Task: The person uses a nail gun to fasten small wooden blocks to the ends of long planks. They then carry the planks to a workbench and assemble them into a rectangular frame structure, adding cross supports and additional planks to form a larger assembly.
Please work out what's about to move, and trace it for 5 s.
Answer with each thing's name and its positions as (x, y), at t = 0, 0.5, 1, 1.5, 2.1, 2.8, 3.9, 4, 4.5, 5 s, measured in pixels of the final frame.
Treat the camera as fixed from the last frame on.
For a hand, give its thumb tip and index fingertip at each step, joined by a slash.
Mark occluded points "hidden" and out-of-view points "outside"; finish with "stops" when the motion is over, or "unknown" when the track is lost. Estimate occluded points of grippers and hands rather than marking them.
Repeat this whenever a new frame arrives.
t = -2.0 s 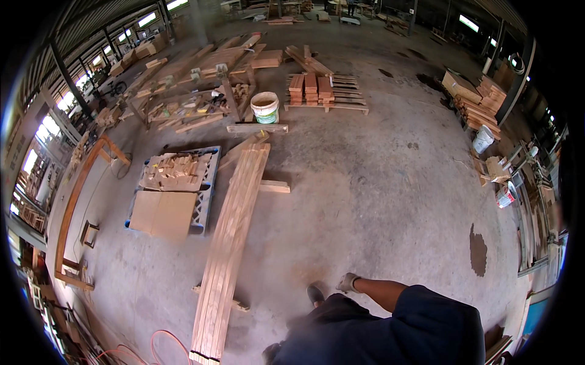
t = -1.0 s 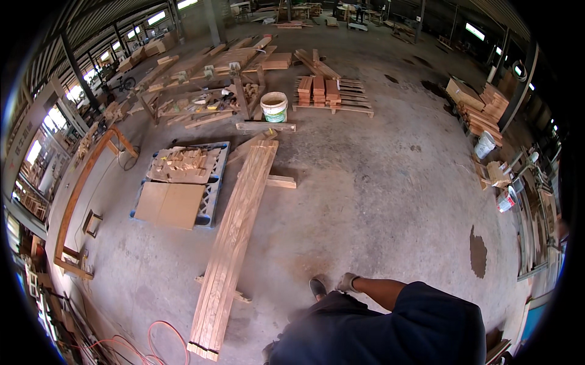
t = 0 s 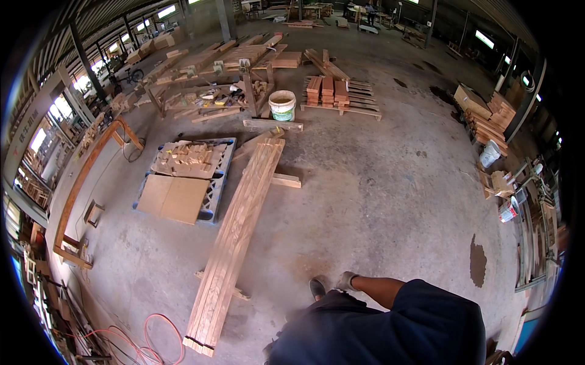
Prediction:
left hand: (277, 341)/(279, 341) (276, 342)/(278, 342) (276, 343)/(278, 343) (276, 344)/(277, 343) (276, 344)/(279, 342) (276, 343)/(278, 342) (277, 343)/(279, 343) (277, 344)/(279, 343) (278, 346)/(280, 346) (281, 353)/(283, 352)
right hand: (333, 288)/(336, 286) (331, 289)/(335, 289) (330, 291)/(332, 291) (329, 292)/(333, 292) (330, 293)/(334, 291) (329, 291)/(333, 290) (331, 292)/(334, 292) (331, 293)/(334, 293) (327, 294)/(330, 295) (322, 300)/(327, 295)

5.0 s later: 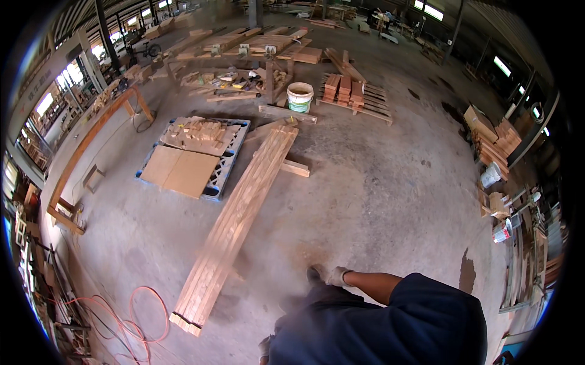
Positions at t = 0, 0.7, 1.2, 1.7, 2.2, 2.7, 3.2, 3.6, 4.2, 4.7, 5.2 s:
left hand: (275, 335)/(276, 335) (280, 337)/(283, 339) (300, 347)/(302, 346) outside/(309, 362) outside outside outside outside outside unknown
right hand: (327, 283)/(331, 279) (310, 274)/(312, 274) (320, 264)/(323, 264) (272, 284)/(272, 284) (237, 328)/(239, 326) (191, 341)/(189, 340) outside outside outside outside unknown

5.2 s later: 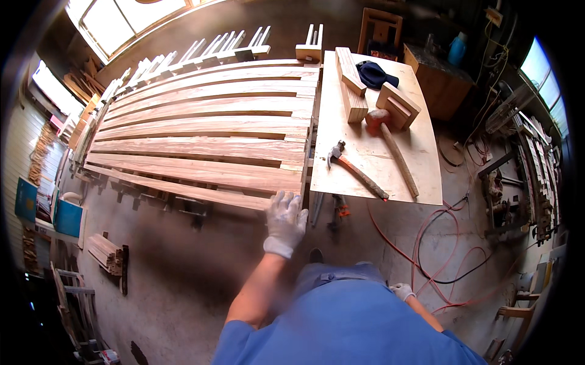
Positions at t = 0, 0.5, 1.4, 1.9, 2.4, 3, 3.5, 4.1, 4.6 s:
left hand: (305, 212)/(299, 199) (299, 203)/(294, 194) (292, 210)/(278, 189) (286, 194)/(272, 174) (271, 159)/(252, 148) (313, 118)/(298, 103) (315, 115)/(299, 101) (316, 119)/(304, 104) (310, 114)/(299, 104)
right hand: (390, 288)/(390, 290) (395, 245)/(394, 247) (398, 250)/(398, 253) (395, 255)/(394, 258) (395, 263)/(395, 265) (398, 276)/(398, 278) (398, 278)/(398, 280) (398, 272)/(398, 274) (399, 270)/(398, 272)

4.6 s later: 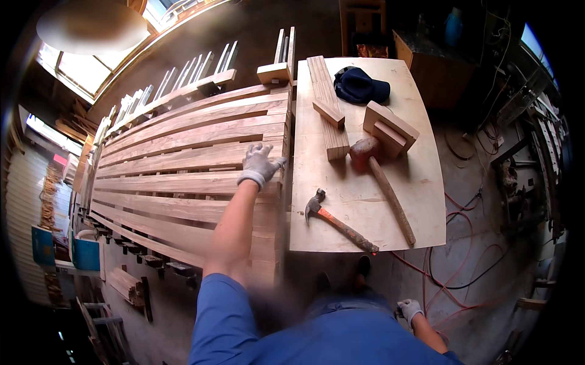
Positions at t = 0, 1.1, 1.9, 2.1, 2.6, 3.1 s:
left hand: (283, 159)/(270, 146) (322, 303)/(320, 291) (415, 334)/(422, 323) (432, 335)/(438, 324) (471, 278)/(474, 268) (463, 221)/(459, 213)
right hand: (399, 303)/(398, 304) (389, 313)/(390, 312) (418, 339)/(415, 341) (412, 357)/(410, 358) (449, 310)/(447, 311) (481, 254)/(481, 256)

